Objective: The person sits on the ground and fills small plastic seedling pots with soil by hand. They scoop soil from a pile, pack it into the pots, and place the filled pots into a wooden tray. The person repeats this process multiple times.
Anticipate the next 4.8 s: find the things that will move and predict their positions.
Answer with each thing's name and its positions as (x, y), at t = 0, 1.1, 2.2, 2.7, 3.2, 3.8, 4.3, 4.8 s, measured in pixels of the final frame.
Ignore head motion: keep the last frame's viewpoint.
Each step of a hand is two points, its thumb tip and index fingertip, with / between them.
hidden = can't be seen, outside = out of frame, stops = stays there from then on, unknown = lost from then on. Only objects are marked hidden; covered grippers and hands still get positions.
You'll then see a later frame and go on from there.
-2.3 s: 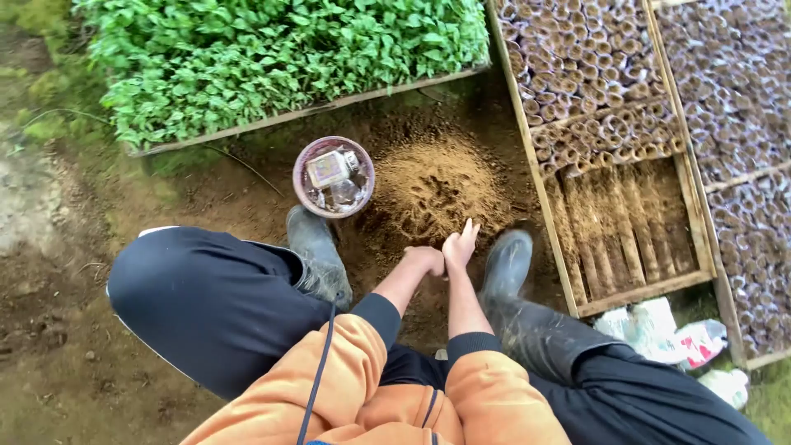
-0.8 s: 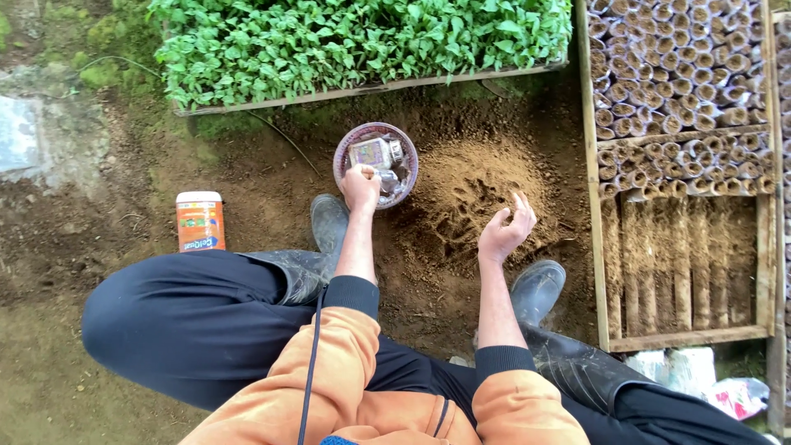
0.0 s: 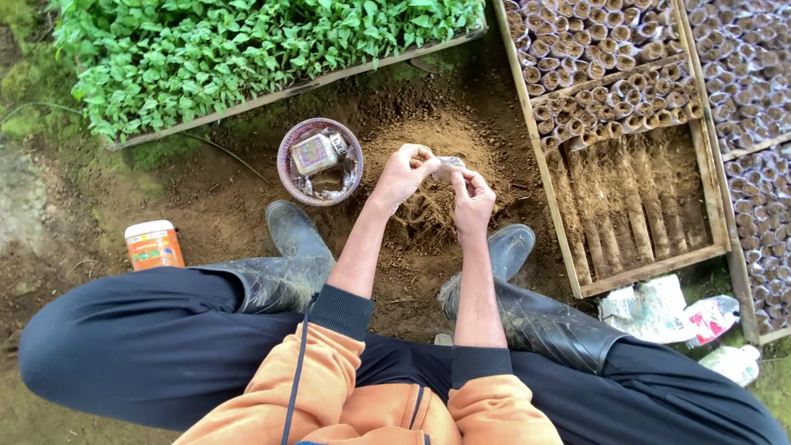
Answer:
small clear plastic seedling pot: (447, 167) (444, 167) (449, 167) (454, 166) (452, 162) (430, 170) (421, 136) (405, 141)
left hand: (438, 165)/(435, 164) (438, 154)/(435, 168) (434, 144)/(437, 135) (444, 160)/(422, 146) (439, 163)/(425, 150) (438, 157)/(435, 132) (414, 138)/(393, 103) (406, 140)/(401, 108)
right hand: (452, 173)/(453, 170) (446, 166)/(443, 174) (460, 162)/(446, 159) (466, 165)/(450, 164) (464, 166)/(451, 162) (429, 175)/(431, 165) (413, 203)/(458, 186) (425, 200)/(412, 184)

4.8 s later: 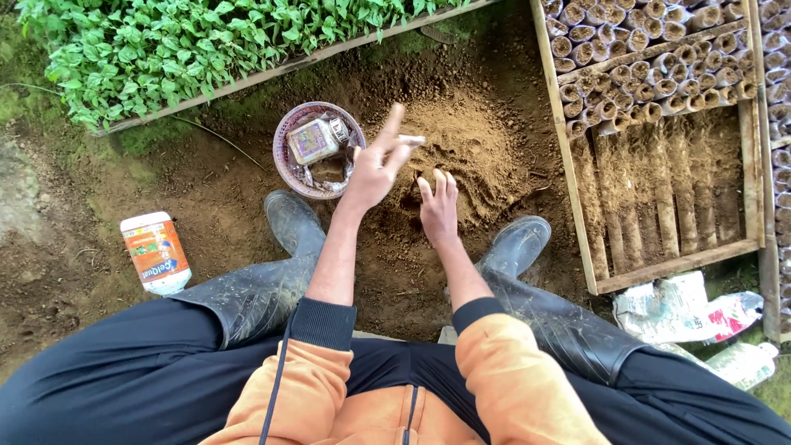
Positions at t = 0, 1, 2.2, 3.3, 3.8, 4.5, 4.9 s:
small clear plastic seedling pot: (409, 141) hidden (427, 195) stops
left hand: (410, 141)/(405, 103) (428, 221)/(423, 208) (427, 219)/(424, 206) (432, 219)/(427, 208) (428, 220)/(428, 202) (426, 221)/(423, 209) (424, 221)/(424, 209)
right hand: (433, 193)/(419, 178) (431, 209)/(441, 169) (447, 189)/(438, 180) (438, 195)/(442, 181) (436, 210)/(414, 187) (443, 190)/(441, 182) (441, 208)/(427, 193)

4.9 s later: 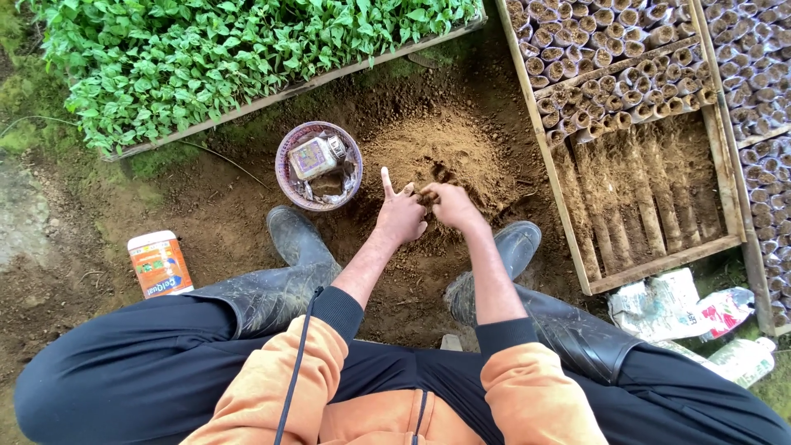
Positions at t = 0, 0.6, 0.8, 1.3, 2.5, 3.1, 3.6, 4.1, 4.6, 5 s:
small clear plastic seedling pot: (423, 199) (419, 193) (422, 196) (418, 196) (426, 197) (431, 175) (405, 182) (398, 184) (408, 187) (409, 185)
left hand: (419, 223)/(419, 211) (422, 222)/(419, 210) (421, 222)/(418, 210) (425, 222)/(422, 204) (427, 222)/(422, 206) (406, 162)/(417, 167) (389, 155)/(407, 175) (387, 159)/(405, 172) (400, 164)/(413, 174) (405, 160)/(415, 173)
right hand: (436, 209)/(422, 195) (432, 209)/(421, 180) (430, 194)/(426, 185) (428, 212)/(406, 175) (440, 201)/(425, 195) (441, 186)/(437, 184) (416, 181)/(420, 165) (430, 205)/(422, 198) (413, 178)/(409, 171) (421, 179)/(411, 171)

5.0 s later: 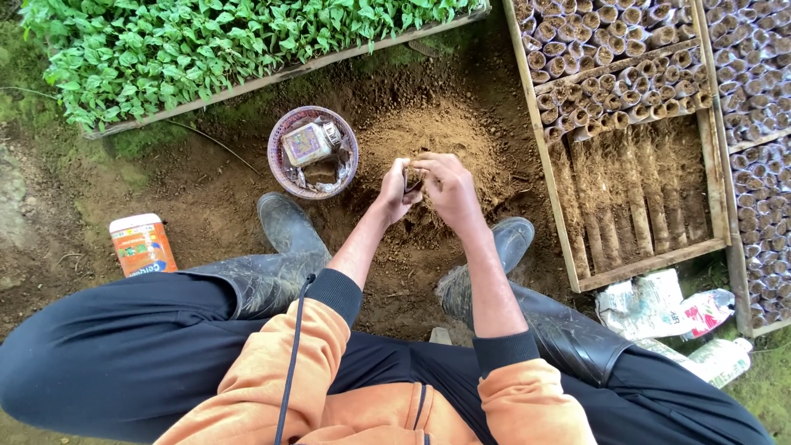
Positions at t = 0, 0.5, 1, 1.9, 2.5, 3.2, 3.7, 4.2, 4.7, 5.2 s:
small clear plastic seedling pot: (412, 178) (417, 176) (423, 178) (428, 187) (410, 176) (407, 179) (409, 175) stops
left hand: (408, 153)/(418, 166) (413, 151)/(426, 168) (419, 144)/(431, 165) (438, 166)/(436, 181) (411, 156)/(420, 168) (405, 165)/(414, 176) (411, 157)/(418, 167) (410, 154)/(422, 162) (409, 153)/(417, 167) (417, 151)/(415, 169)
right hand: (426, 171)/(417, 163) (432, 177)/(423, 183) (428, 176)/(430, 164) (438, 178)/(438, 175) (438, 199)/(441, 175) (419, 168)/(414, 159) (428, 175)/(409, 165) (426, 176)/(406, 164) (414, 180)/(413, 175) (430, 179)/(420, 169)

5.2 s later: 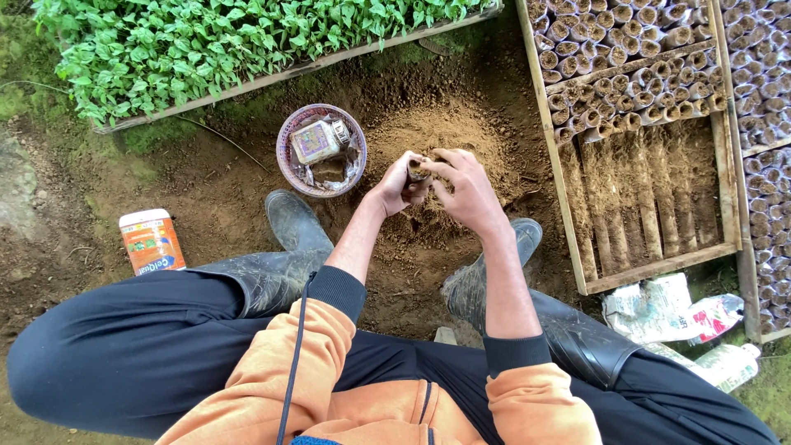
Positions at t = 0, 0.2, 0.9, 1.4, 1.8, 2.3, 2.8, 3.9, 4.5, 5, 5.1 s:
small clear plastic seedling pot: (418, 173) (420, 172) (420, 170) (409, 167) (412, 168) (413, 170) (410, 169) (420, 167) (420, 168) (403, 163) (402, 164)
left hand: (422, 151)/(420, 169) (426, 152)/(420, 170) (424, 156)/(427, 169) (413, 149)/(416, 166) (414, 153)/(416, 169) (419, 151)/(418, 167) (418, 146)/(420, 162) (419, 148)/(428, 163) (418, 148)/(429, 159) (403, 145)/(413, 154) (403, 146)/(412, 154)
right hand: (435, 180)/(425, 169) (427, 178)/(423, 174) (435, 168)/(432, 168) (464, 164)/(466, 185) (443, 175)/(447, 173) (415, 176)/(421, 175) (413, 180)/(411, 167) (430, 168)/(444, 148) (409, 183)/(413, 160) (426, 204)/(418, 187) (429, 199)/(423, 193)

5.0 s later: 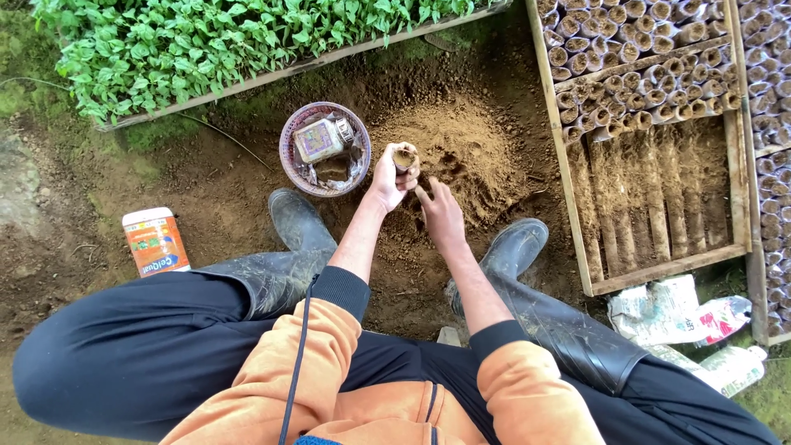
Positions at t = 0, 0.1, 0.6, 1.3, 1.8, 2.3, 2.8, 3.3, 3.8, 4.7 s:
small clear plastic seedling pot: (403, 161) (402, 162) (414, 166) (418, 167) (422, 164) (422, 165) (415, 167) (402, 163) (403, 166) (418, 172)
left hand: (403, 143)/(412, 152) (402, 143)/(412, 151) (414, 145)/(419, 159) (415, 151)/(428, 156) (422, 143)/(431, 161) (421, 144)/(435, 152) (411, 151)/(423, 159) (398, 148)/(408, 160) (400, 152)/(409, 160) (414, 158)/(426, 164)
right hand: (427, 201)/(418, 185) (430, 196)/(424, 191) (413, 173)/(418, 155) (410, 183)/(413, 160) (422, 170)/(428, 154) (416, 176)/(420, 162) (409, 182)/(413, 161) (426, 183)/(437, 160) (437, 178)/(435, 170) (406, 188)/(407, 164)

